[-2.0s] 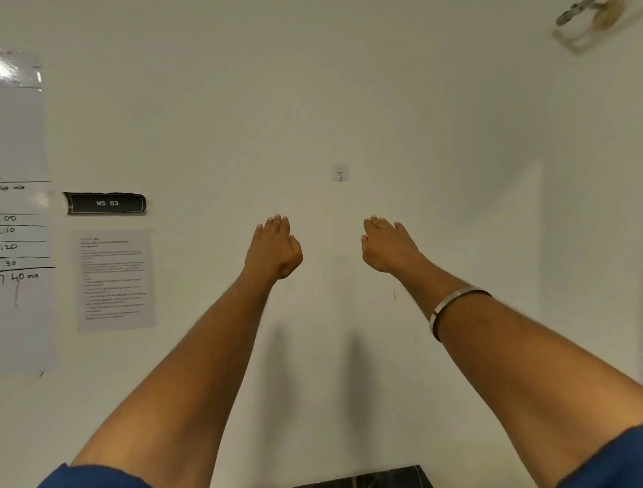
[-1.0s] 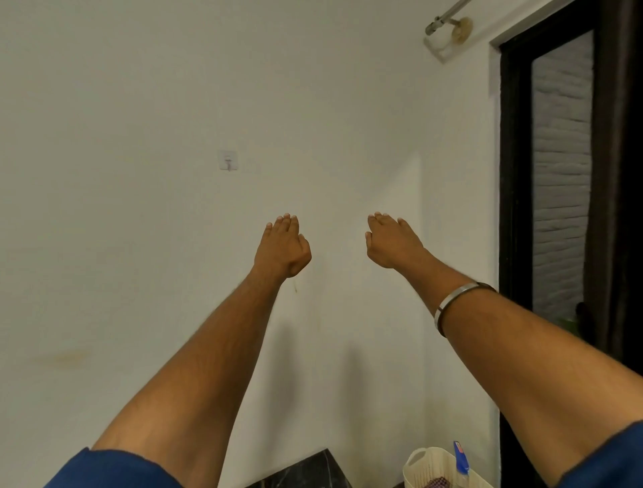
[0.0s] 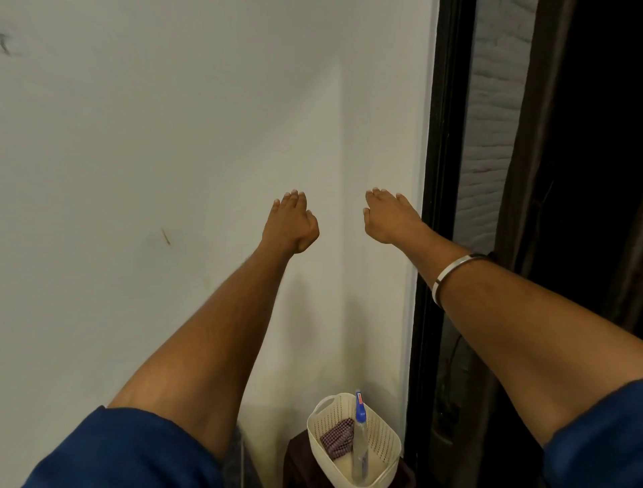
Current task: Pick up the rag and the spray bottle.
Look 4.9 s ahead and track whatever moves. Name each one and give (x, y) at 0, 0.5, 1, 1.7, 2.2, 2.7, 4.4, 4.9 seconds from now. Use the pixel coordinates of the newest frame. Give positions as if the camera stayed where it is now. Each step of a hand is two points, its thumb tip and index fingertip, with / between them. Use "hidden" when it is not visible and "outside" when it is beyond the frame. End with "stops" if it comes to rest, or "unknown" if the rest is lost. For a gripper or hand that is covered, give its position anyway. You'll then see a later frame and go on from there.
checkered rag: (338, 438) (338, 438) (338, 438) (338, 438) (338, 438) (338, 438) hidden (335, 390)
clear spray bottle with blue nozzle: (360, 439) (360, 439) (360, 439) (360, 439) (360, 439) (360, 439) hidden (362, 401)
left hand: (306, 213)/(298, 193) (322, 230)/(315, 216) (340, 253)/(332, 241) (339, 312)/(331, 303) (343, 382)/(339, 373) (348, 436)/(345, 417) unknown
right hand: (368, 209)/(371, 190) (360, 227)/(363, 213) (367, 251)/(367, 239) (360, 311)/(355, 299) (365, 386)/(357, 370) (357, 437)/(355, 417) unknown

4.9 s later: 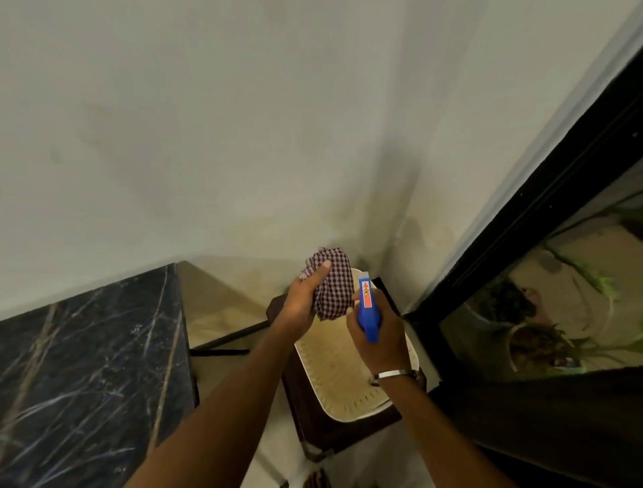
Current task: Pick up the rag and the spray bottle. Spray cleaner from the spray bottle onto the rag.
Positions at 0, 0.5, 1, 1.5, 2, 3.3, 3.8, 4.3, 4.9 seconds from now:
checkered rag: (330, 284) (273, 212) (169, 153) (95, 146) (61, 143) (48, 152) (48, 154) (66, 165) (71, 178)
clear spray bottle with blue nozzle: (370, 327) (351, 335) (268, 330) (244, 323) (220, 360) (248, 375) (221, 402) (225, 391) (228, 376)
left hand: (327, 265)/(329, 268) (249, 188)/(275, 183) (110, 115)/(155, 116) (10, 97)/(59, 91) outside/(13, 88) outside outside/(1, 102) outside/(31, 121) outside/(34, 134)
right hand: (347, 311)/(357, 294) (289, 263)/(302, 263) (166, 227)/(193, 225) (146, 204)/(176, 219) (104, 254)/(137, 262) (155, 267)/(179, 284) (113, 303)/(138, 312) (118, 283)/(146, 295) (131, 258)/(164, 269)

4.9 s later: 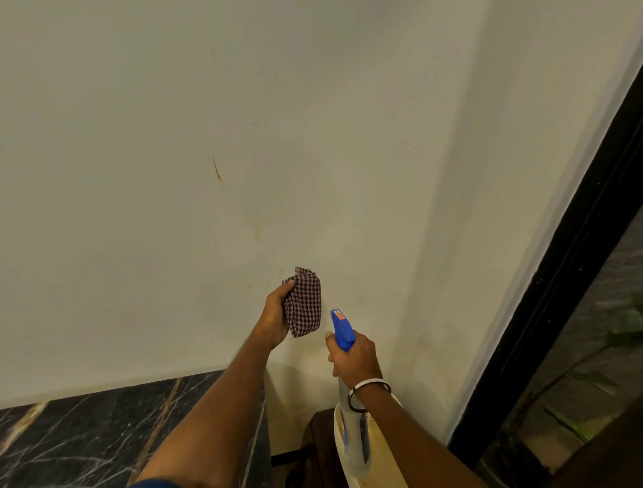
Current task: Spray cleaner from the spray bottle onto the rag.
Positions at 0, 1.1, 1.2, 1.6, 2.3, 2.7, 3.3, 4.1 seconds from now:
checkered rag: (302, 302) (320, 302) (320, 303) (322, 307) (356, 300) (379, 308) (383, 356) (382, 405)
clear spray bottle with blue nozzle: (351, 396) (350, 398) (351, 396) (362, 396) (395, 408) (404, 399) (400, 406) (391, 455)
left hand: (295, 286)/(305, 287) (311, 287)/(324, 288) (311, 287)/(324, 289) (314, 288)/(329, 290) (347, 283)/(360, 285) (375, 292)/(381, 296) (387, 347)/(383, 343) (386, 412)/(380, 398)
right hand: (329, 333)/(334, 341) (322, 334)/(329, 337) (322, 331)/(329, 334) (337, 329)/(344, 333) (375, 342)/(380, 348) (389, 344)/(395, 349) (392, 368)/(402, 361) (385, 427)/(405, 419)

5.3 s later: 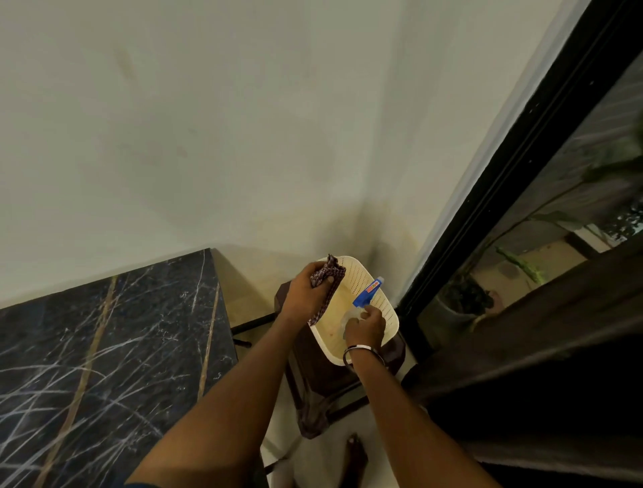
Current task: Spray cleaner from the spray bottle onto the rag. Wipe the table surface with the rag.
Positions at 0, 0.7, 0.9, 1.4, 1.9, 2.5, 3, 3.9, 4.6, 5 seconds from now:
checkered rag: (327, 282) (265, 286) (243, 290) (166, 298) (148, 309) (191, 247) (177, 255) (190, 256) (178, 274) (194, 273)
left hand: (330, 277)/(328, 266) (264, 271)/(264, 262) (237, 273)/(237, 266) (150, 287)/(156, 279) (137, 298)/(133, 289) (121, 314)/(110, 297) stops
right hand: (354, 321)/(361, 309) (280, 282)/(278, 278) (254, 279)/(258, 279) (179, 280)/(170, 285) (163, 295)/(152, 296) (188, 250)/(198, 241) (173, 266)/(178, 252) (185, 267)/(189, 252) (167, 289)/(174, 271) (180, 288)/(188, 270)

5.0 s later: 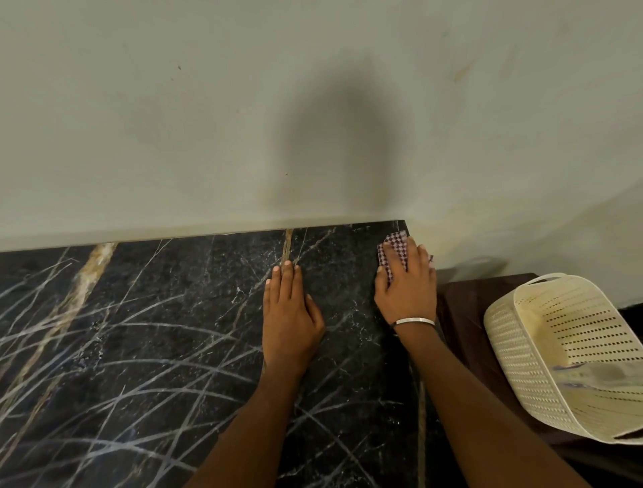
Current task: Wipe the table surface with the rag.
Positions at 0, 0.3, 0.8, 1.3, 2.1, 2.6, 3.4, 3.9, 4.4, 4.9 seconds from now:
checkered rag: (399, 256) (388, 266) (384, 277) (383, 293) (420, 309) (426, 336) (411, 399) (409, 413) (430, 427) (445, 446)
left hand: (309, 294)/(293, 265) (308, 295)/(293, 266) (308, 296)/(294, 267) (308, 296)/(294, 268) (309, 296)/(294, 267) (309, 300)/(297, 272) (311, 366)/(300, 331) (311, 372)/(300, 336) stops
right hand: (379, 272)/(386, 247) (376, 284)/(379, 258) (377, 297)/(380, 269) (369, 314)/(371, 284) (407, 325)/(413, 295) (409, 354)/(415, 322) (395, 424)/(400, 382) (391, 438)/(397, 396) (407, 449)/(416, 407) (424, 467)/(434, 425)

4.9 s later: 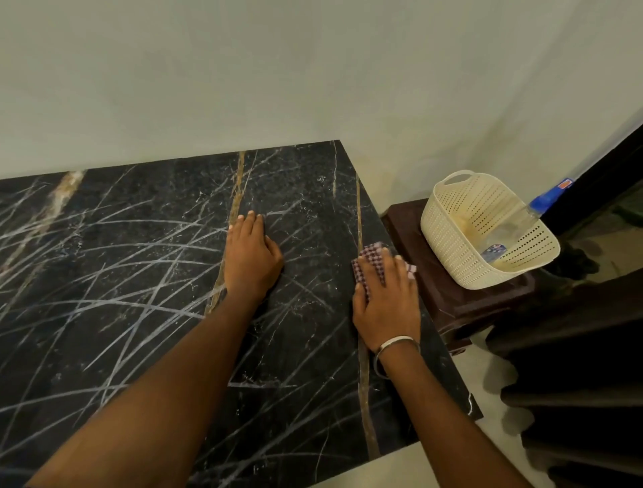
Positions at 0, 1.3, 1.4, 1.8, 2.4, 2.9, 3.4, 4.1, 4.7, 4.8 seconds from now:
checkered rag: (377, 268) (370, 299) (394, 297) (380, 317) (403, 333) (405, 349) (421, 366) (400, 379) (377, 376) (361, 379)
left hand: (267, 237)/(257, 215) (268, 237)/(258, 216) (269, 236)/(258, 215) (270, 247)/(260, 227) (278, 285)/(267, 260) (280, 286)/(268, 260) (280, 287)/(269, 262) (250, 294)/(244, 268) (210, 295)/(200, 269) (210, 295)/(200, 269)
right hand: (362, 285)/(368, 258) (364, 324)/(364, 291) (382, 319)/(383, 287) (370, 342)/(369, 307) (390, 356)/(391, 320) (398, 374)/(401, 337) (408, 392)/(410, 354) (378, 404)/(388, 361) (356, 404)/(367, 361) (340, 407)/(352, 361)

